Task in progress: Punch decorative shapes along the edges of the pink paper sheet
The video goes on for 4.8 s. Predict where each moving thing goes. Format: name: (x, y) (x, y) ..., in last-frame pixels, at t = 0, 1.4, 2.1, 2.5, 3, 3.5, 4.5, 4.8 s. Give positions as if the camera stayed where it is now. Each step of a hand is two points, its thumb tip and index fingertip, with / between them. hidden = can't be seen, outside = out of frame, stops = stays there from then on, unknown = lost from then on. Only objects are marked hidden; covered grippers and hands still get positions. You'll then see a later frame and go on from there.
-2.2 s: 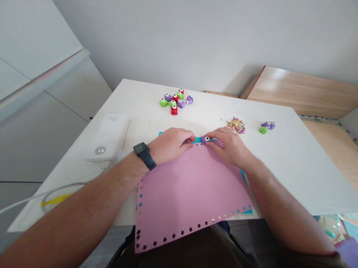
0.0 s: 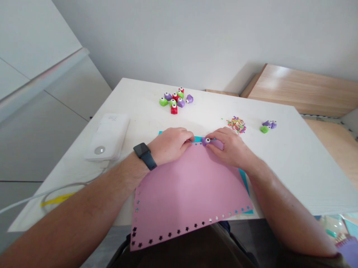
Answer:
left hand: (191, 142)/(193, 144) (193, 143)/(196, 143) (193, 143)/(203, 138) (193, 143)/(204, 139) (193, 143)/(204, 139) (199, 147)/(203, 140) stops
right hand: (208, 145)/(205, 141) (208, 144)/(205, 142) (210, 144)/(206, 141) (211, 144)/(206, 144) (210, 145)/(207, 149) stops

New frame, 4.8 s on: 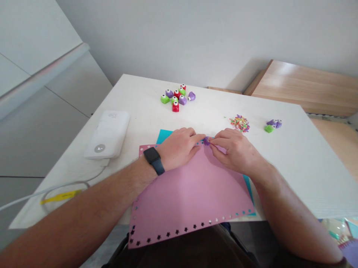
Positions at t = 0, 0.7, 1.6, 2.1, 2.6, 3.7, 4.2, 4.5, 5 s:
left hand: (200, 146)/(205, 139) (200, 146)/(205, 138) (199, 146)/(197, 147) (199, 146)/(198, 147) (198, 145)/(198, 147) (197, 142)/(198, 144) (199, 140)/(201, 138) (202, 144)/(207, 138) (203, 149)/(205, 140)

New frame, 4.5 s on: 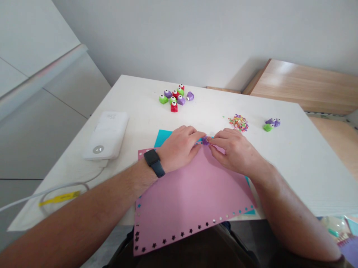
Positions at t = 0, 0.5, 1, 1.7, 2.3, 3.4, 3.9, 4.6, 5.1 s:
purple craft punch: (206, 140) (206, 141) (206, 141) (206, 142) (206, 142) (206, 140) (209, 136) (215, 132) (214, 130)
left hand: (200, 144)/(206, 138) (202, 149)/(204, 139) (201, 148)/(206, 139) (203, 152)/(211, 138) (201, 151)/(210, 140) (200, 151)/(208, 135) (200, 152)/(205, 137) (201, 153)/(204, 147) (201, 155)/(204, 148)
right hand: (212, 146)/(207, 146) (211, 146)/(208, 146) (211, 146)/(208, 147) (212, 146)/(209, 149) (211, 146)/(209, 149) (211, 145)/(208, 142) (212, 139)/(211, 137) (218, 134)/(216, 131) (210, 140)/(209, 141)

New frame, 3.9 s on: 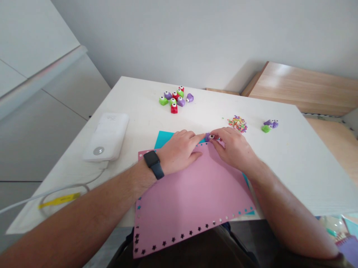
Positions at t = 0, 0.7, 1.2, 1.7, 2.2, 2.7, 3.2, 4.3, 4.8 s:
purple craft punch: (209, 137) (215, 134) stops
left hand: (200, 153)/(205, 138) (201, 154)/(204, 148) stops
right hand: (212, 140)/(211, 138) (217, 135)/(216, 132) (210, 141)/(209, 142) (211, 144)/(207, 145) (212, 144)/(209, 146) (210, 143)/(210, 144) (214, 140)/(211, 143) (216, 139)/(214, 141) (244, 122)/(241, 124)

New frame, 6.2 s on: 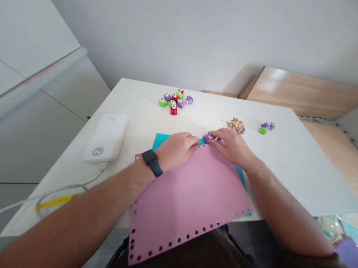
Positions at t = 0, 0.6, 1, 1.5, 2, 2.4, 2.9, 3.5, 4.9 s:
right hand: (209, 140)/(206, 136) (208, 143)/(205, 139) (207, 144)/(205, 140) (207, 144)/(204, 141) (209, 143)/(206, 141) stops

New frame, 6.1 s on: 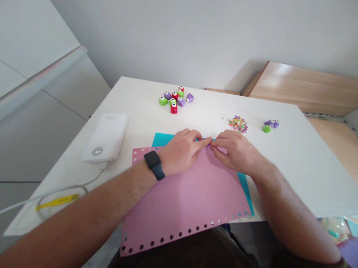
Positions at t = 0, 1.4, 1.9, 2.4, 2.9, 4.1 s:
pink paper sheet: (183, 188) (182, 187) (180, 190) (179, 195) stops
purple craft punch: (209, 143) (209, 137) (213, 134) stops
left hand: (200, 147)/(212, 141) (198, 148)/(205, 140) (198, 149)/(202, 149) (199, 150)/(202, 151) stops
right hand: (213, 147)/(210, 150) (211, 140)/(207, 137) (215, 136)/(213, 131) (210, 144)/(208, 145) (210, 143)/(207, 145) (213, 138)/(210, 140)

